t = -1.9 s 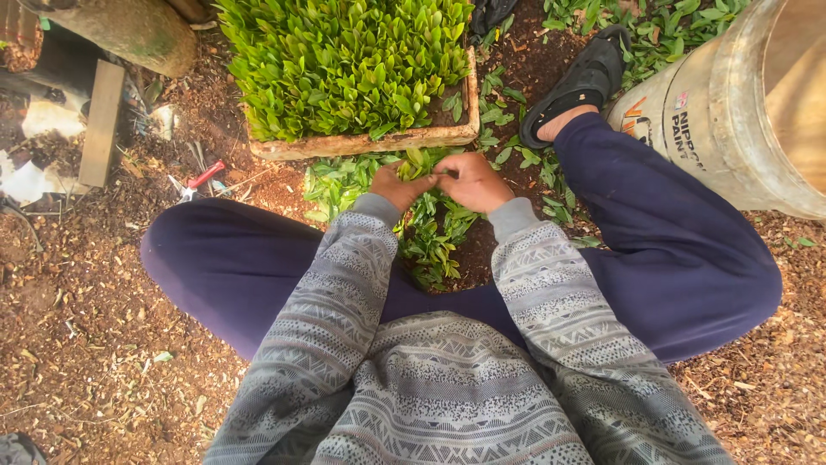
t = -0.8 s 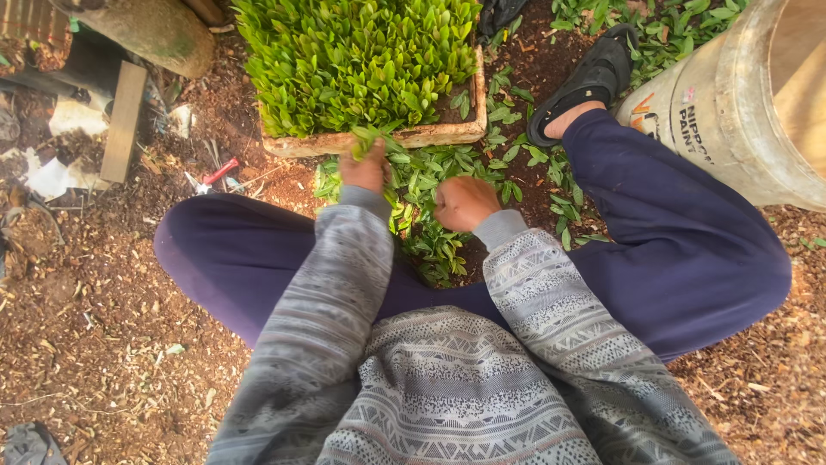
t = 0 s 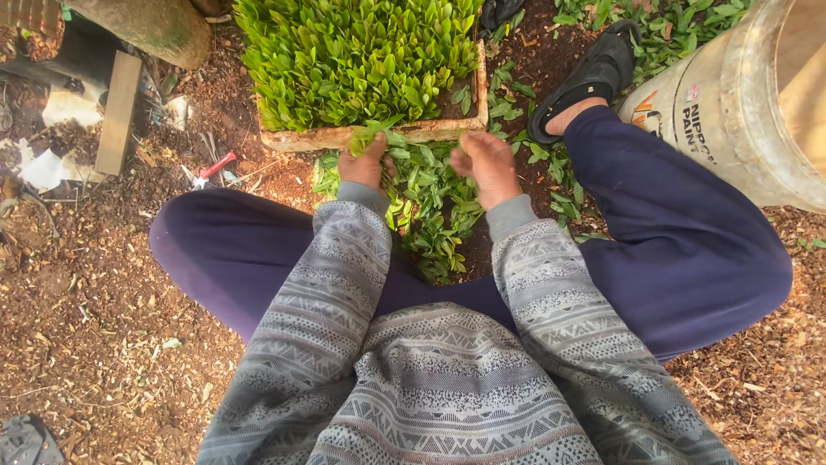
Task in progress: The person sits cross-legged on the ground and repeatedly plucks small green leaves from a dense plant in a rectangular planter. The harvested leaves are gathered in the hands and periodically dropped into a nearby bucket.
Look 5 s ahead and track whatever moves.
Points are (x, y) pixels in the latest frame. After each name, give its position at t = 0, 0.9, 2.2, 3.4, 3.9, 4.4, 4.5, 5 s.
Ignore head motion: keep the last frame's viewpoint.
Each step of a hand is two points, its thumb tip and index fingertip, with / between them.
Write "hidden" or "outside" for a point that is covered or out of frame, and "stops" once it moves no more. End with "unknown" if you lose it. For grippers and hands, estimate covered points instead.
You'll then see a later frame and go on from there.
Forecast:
small bunch of green leaf cuttings: (368, 137) (368, 133) (422, 153) (401, 141) (379, 136) (375, 136) (388, 142) (426, 141)
left hand: (383, 135)/(379, 140) (379, 127)/(380, 137) (433, 167)/(406, 157) (420, 145)/(418, 141) (396, 134)/(396, 139) (397, 145)/(387, 139) (409, 144)/(403, 137) (444, 145)/(436, 135)
right hand: (456, 141)/(457, 149) (491, 125)/(493, 127) (445, 168)/(443, 159) (434, 160)/(433, 156) (438, 181)/(448, 159) (450, 192)/(456, 181) (462, 197)/(457, 166) (458, 143)/(458, 139)

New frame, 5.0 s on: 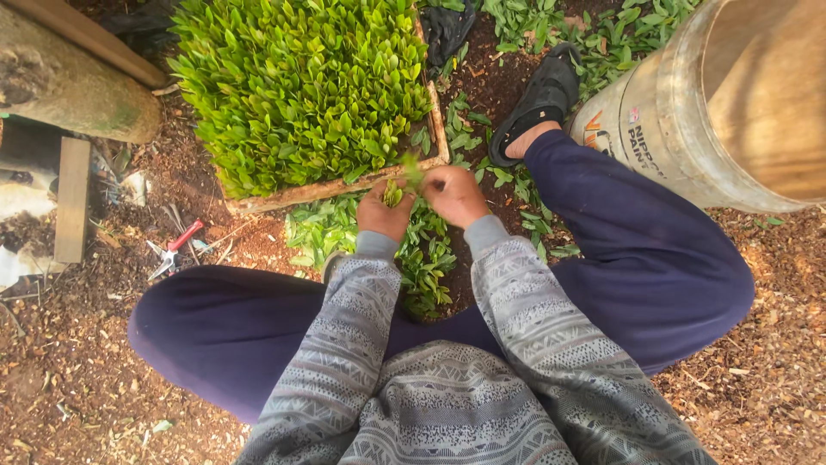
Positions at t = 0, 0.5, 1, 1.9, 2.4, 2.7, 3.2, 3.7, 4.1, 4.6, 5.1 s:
small bunch of green leaf cuttings: (394, 192) (386, 184) (387, 181) (383, 183) (381, 180) (380, 179) (372, 179) (381, 190) (381, 188) (383, 188) (366, 185)
left hand: (411, 194)/(402, 185) (407, 180)/(403, 176) (409, 177)/(404, 173) (406, 179)/(403, 174) (405, 173)/(402, 172) (402, 172)/(400, 170) (386, 170)/(392, 168) (398, 180)/(401, 179) (399, 176)/(401, 175) (402, 177)/(402, 176) (379, 171)/(387, 173)
right hand: (424, 189)/(424, 185) (424, 127)/(431, 122) (420, 135)/(417, 122) (426, 139)/(422, 123) (422, 136)/(426, 130) (424, 140)/(426, 136) (418, 179)/(416, 174) (429, 171)/(428, 170) (435, 129)/(440, 123) (433, 138)/(433, 126) (435, 142)/(434, 134)

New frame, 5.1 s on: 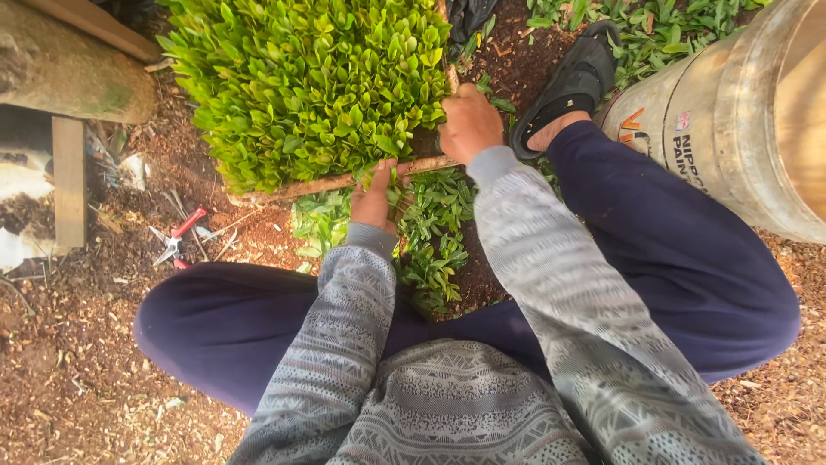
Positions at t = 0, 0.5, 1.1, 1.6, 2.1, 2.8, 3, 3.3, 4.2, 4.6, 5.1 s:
small bunch of green leaf cuttings: (369, 174) (397, 184) (374, 190) (373, 189) (366, 177) (409, 188) (410, 185) hidden hidden hidden hidden
left hand: (384, 160)/(392, 161) (414, 188)/(402, 179) (396, 181)/(393, 179) (392, 175)/(390, 174) (380, 169)/(383, 169) (428, 186)/(422, 179) (430, 178)/(422, 169) (425, 179)/(421, 151) (406, 160)/(398, 144) (375, 144)/(387, 145) (389, 176)/(400, 173)
right hand: (446, 125)/(446, 116) (426, 199)/(423, 191) (413, 142)/(407, 127) (423, 147)/(415, 136) (416, 152)/(421, 142) (424, 202)/(424, 197) (433, 188)/(434, 187) (443, 137)/(448, 128) (418, 139)/(418, 126) (419, 146)/(414, 129) (406, 214)/(406, 206)

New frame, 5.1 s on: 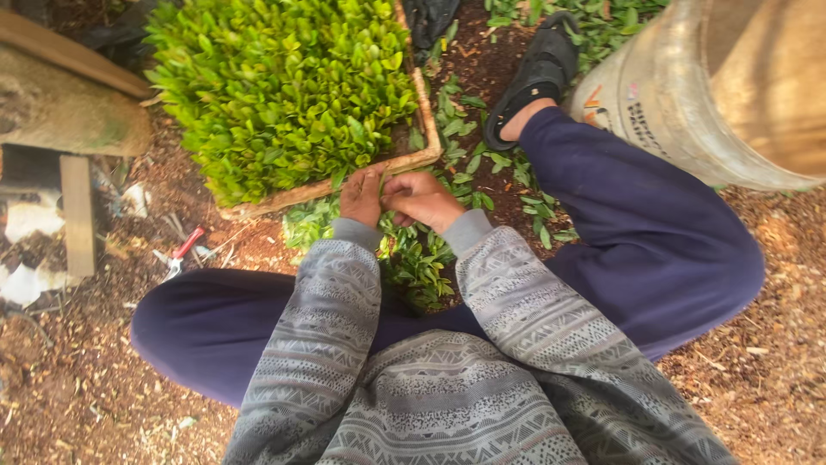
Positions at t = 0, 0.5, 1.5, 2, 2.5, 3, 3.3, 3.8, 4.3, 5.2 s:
white Nippon Paint bucket: (707, 88) (707, 88) (707, 88) (707, 88) (707, 88) (707, 88) (722, 140) (712, 145) (718, 143) (703, 87)
handful of wet green leaf cuttings: hidden hidden hidden hidden hidden (704, 148) (704, 148) (704, 148) (635, 152) (658, 115)
left hand: (371, 175)/(381, 172) (386, 166)/(394, 163) (379, 159)/(378, 146) (373, 158)/(375, 148) (361, 145)/(364, 136) (510, 132)/(539, 97) (730, 123)/(766, 123) (702, 150)/(717, 151) (711, 154)/(724, 158) (737, 69)/(790, 64)
right hand: (385, 203)/(386, 197) (410, 188)/(407, 183) (400, 141)/(395, 126) (402, 147)/(393, 138) (406, 145)/(406, 127) (690, 101)/(713, 104) (623, 143)/(619, 121) (616, 149)/(623, 146) (587, 144)/(573, 143) unknown

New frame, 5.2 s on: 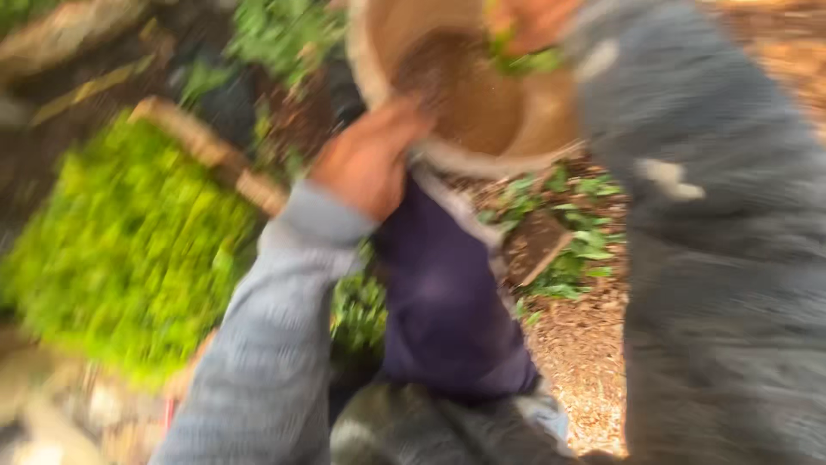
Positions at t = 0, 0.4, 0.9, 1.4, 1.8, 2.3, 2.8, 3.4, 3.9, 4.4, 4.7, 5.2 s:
white Nippon Paint bucket: (478, 65) (449, 78) stops
handful of wet green leaf cuttings: (432, 138) (423, 118) (376, 318) stops
left hand: (389, 146)/(420, 121) (194, 325)/(204, 304) (246, 340)/(249, 326) (261, 326)/(259, 318) (254, 326)/(254, 316) (252, 324)/(254, 315) (252, 322)/(255, 313) (244, 326)/(248, 314) (272, 302)/(273, 290) (267, 284)/(254, 258) (267, 286)/(252, 259) (275, 295)/(253, 260)

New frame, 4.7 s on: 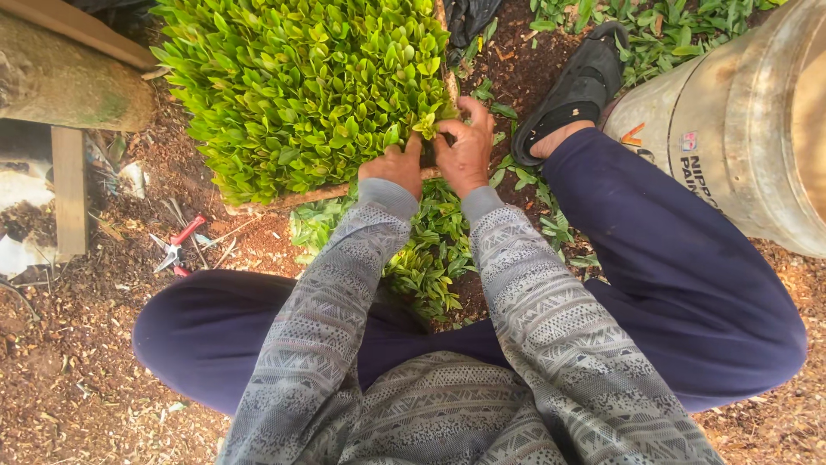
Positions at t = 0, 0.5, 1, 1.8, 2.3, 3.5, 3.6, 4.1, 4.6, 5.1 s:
small bunch of pale green leaf cuttings: hidden hidden hidden hidden hidden (401, 223) (386, 209) (372, 202) (375, 199) (365, 197)
left hand: (410, 165)/(412, 129) (409, 179)/(412, 130) (410, 177)/(412, 129) (358, 158)/(351, 121) (351, 162)/(342, 124) (398, 236)/(393, 229) (385, 228)/(383, 223) (378, 221)/(376, 221) (390, 219)/(379, 204) (376, 207)/(378, 203)
right hand: (440, 138)/(440, 130) (433, 143)/(437, 136) (437, 148)/(434, 135) (437, 143)/(435, 130) (438, 145)/(438, 139) (421, 267)/(421, 261) (429, 255)/(420, 248) (450, 153)/(450, 153) (449, 156)/(453, 157) (463, 180)/(468, 172)

